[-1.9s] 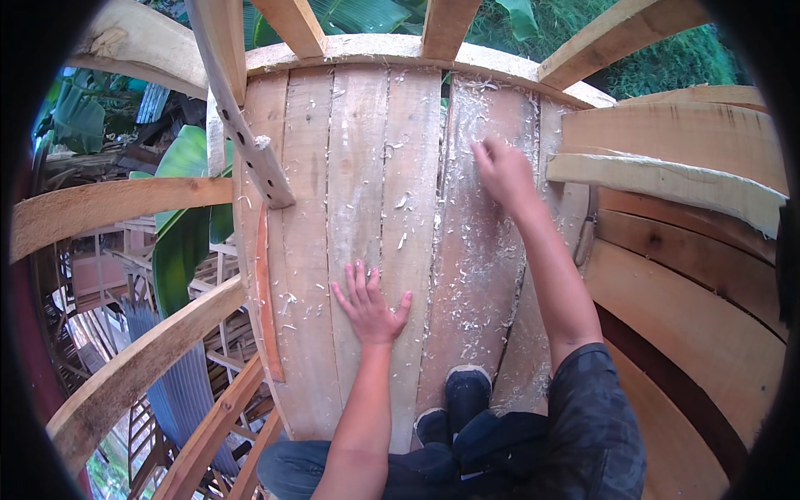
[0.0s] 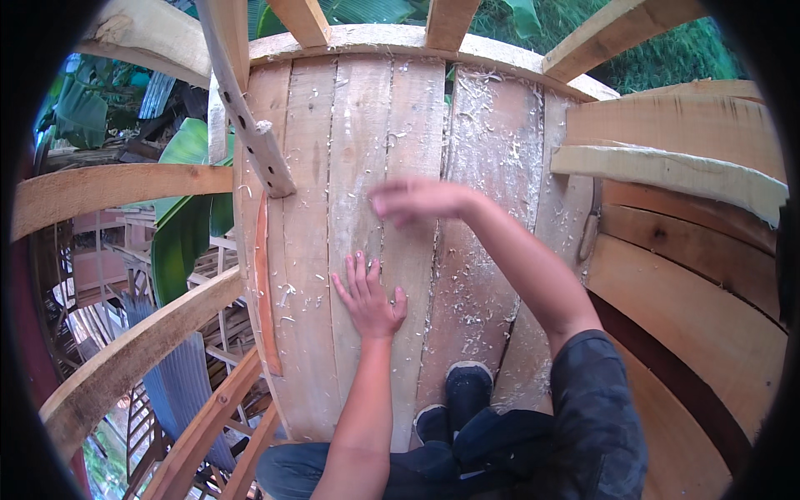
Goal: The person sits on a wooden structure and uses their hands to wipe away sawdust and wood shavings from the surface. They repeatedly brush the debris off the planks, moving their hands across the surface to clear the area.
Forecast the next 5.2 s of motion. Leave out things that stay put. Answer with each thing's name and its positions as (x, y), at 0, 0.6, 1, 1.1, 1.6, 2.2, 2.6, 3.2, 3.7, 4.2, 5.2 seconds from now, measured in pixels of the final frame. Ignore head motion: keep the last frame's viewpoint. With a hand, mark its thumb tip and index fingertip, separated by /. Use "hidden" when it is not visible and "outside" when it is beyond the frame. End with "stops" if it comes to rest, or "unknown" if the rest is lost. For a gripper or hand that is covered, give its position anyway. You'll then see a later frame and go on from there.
pale wood shavings and sawdust: (472, 162) (492, 135) (498, 143) (497, 140) (477, 147) (479, 145) (479, 146) (502, 143) (495, 136) (507, 147) (494, 141)
right hand: (379, 184)/(374, 177) (446, 92)/(472, 68) (418, 106)/(440, 76) (412, 109)/(427, 78) (477, 81)/(486, 76) (488, 96)/(502, 85) (483, 81)/(515, 75) (426, 82)/(449, 61) (380, 107)/(398, 69) (439, 100)/(460, 76) (396, 147)/(401, 113)

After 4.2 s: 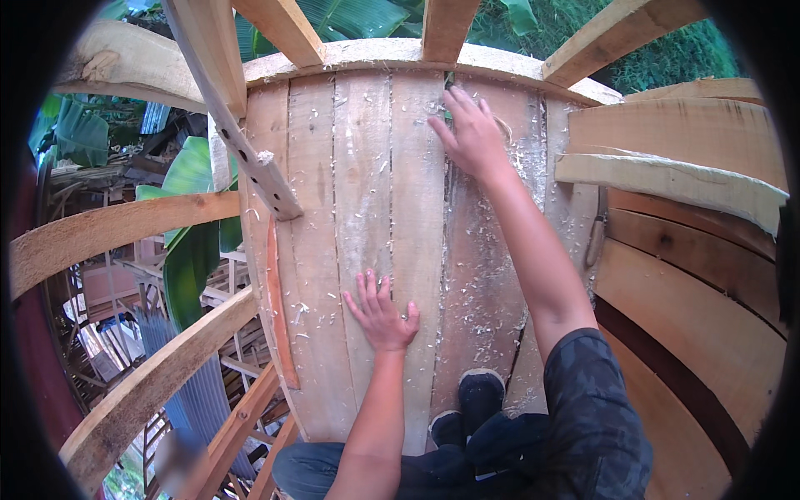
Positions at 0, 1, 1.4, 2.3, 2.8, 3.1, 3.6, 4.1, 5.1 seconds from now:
pale wood shavings and sawdust: (510, 156) (497, 150) (479, 191) (478, 223) (479, 228) (480, 227) (485, 217) (486, 209) (479, 162)
right hand: (439, 111)/(458, 85) (398, 163)/(401, 127) (472, 132)/(483, 106) (476, 248)/(517, 227) (434, 348)/(443, 344) (466, 306)/(468, 304) (507, 311)/(513, 310) (477, 288)/(485, 296) (478, 233)/(481, 243)

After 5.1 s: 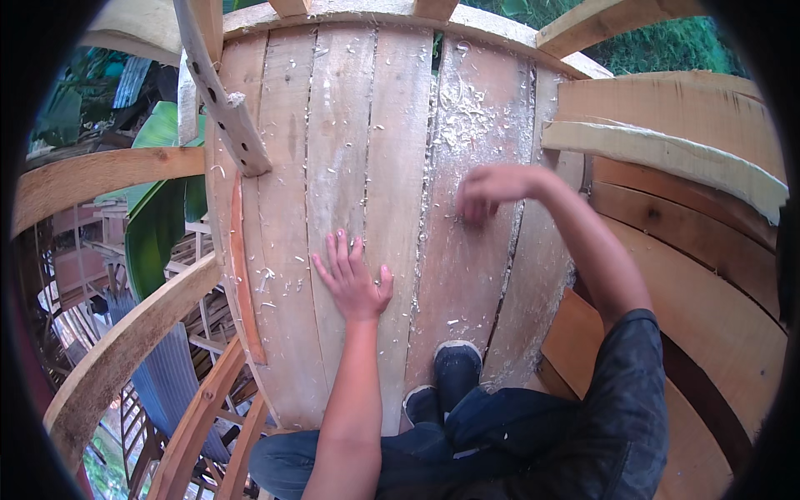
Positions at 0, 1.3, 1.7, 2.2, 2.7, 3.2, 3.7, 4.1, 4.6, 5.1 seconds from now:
pale wood shavings and sawdust: (465, 122) (448, 72) (447, 61) (454, 80) (425, 58) (432, 70) (409, 80) (372, 70) (425, 67) (440, 91)
right hand: (461, 195)/(463, 207) (448, 73)/(446, 68) (465, 68)/(464, 51) (465, 78)/(464, 52) (425, 67)/(420, 53) (421, 50)/(437, 36) (401, 79)/(412, 66) (366, 81)/(375, 53) (363, 82)/(379, 55) (413, 78)/(439, 45)

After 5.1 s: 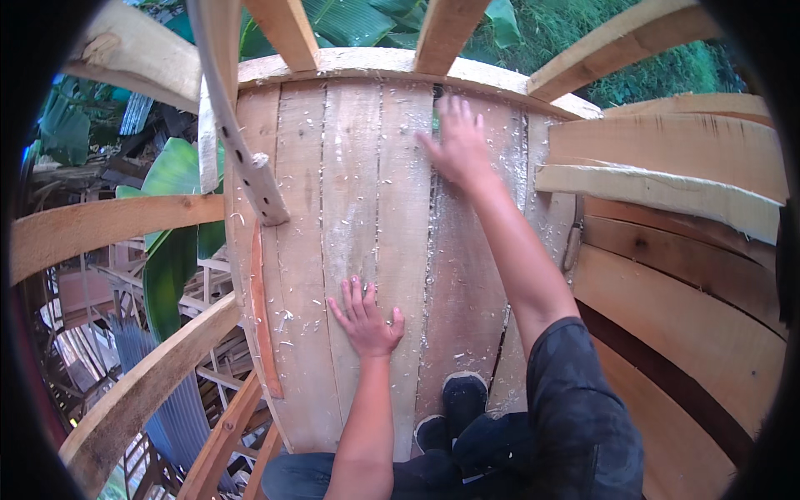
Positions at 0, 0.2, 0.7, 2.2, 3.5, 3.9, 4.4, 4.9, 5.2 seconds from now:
pale wood shavings and sawdust: (438, 144) (427, 153) (465, 173) (430, 158) (433, 183) (431, 270) (382, 233) (356, 294) (364, 298)
left hand: (393, 308)/(369, 286) (390, 309)/(364, 287) (391, 307)/(366, 284) (385, 308)/(359, 286) (391, 308)/(365, 285) (392, 307)/(366, 284) (392, 305)/(367, 282) (376, 306)/(338, 288) (316, 316)/(276, 315)
right hand: (412, 132)/(435, 98) (430, 138)/(452, 104) (471, 156)/(501, 129) (432, 151)/(457, 115) (441, 164)/(437, 178) (426, 301)/(430, 306) (369, 267)/(353, 237) (425, 278)/(414, 244) (423, 275)/(412, 244)

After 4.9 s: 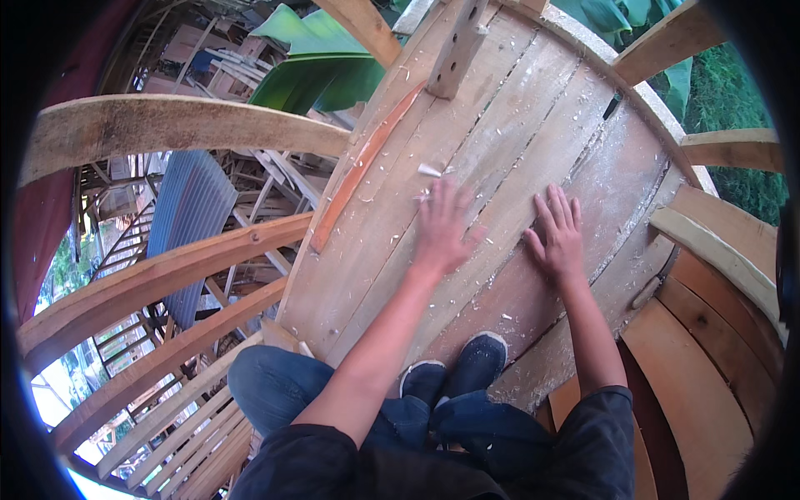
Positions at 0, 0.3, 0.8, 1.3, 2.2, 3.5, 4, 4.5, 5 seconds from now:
pale wood shavings and sawdust: (462, 200) (463, 212) (456, 240) (469, 248) (470, 257) (475, 264) (554, 359) (543, 370) (552, 366)
left hand: (471, 223)/(451, 184) (410, 199)/(375, 175) (351, 270)/(316, 273) (438, 267)/(403, 245) (404, 315)/(401, 311) (411, 255)/(389, 212) (406, 258)/(386, 212) (404, 256)/(383, 211) unknown
right hand: (527, 228)/(538, 192) (527, 225)/(537, 191) (536, 224)/(546, 191) (529, 223)/(539, 190) (528, 293)/(524, 298) (496, 434)/(499, 434) (549, 361)/(541, 356) (484, 408)/(476, 398) (518, 417)/(511, 418)

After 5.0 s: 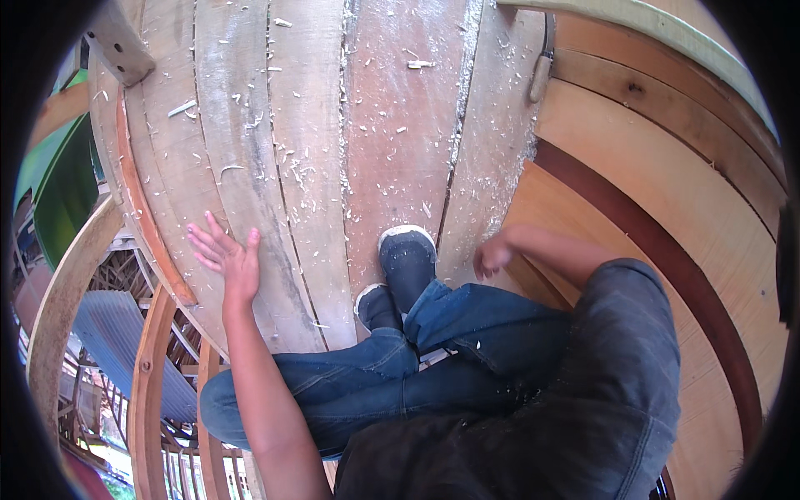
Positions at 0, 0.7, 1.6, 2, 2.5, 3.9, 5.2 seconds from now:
pale wood shavings and sawdust: (481, 200) (477, 156) (441, 114) (434, 87) (435, 106) (390, 80) (315, 84)
right hand: (486, 271)/(481, 274) (491, 194)/(498, 194) (485, 160)/(490, 156) (459, 53)/(486, 21) (474, 102)/(516, 95) (414, 114)/(459, 97) (336, 107)/(335, 81)

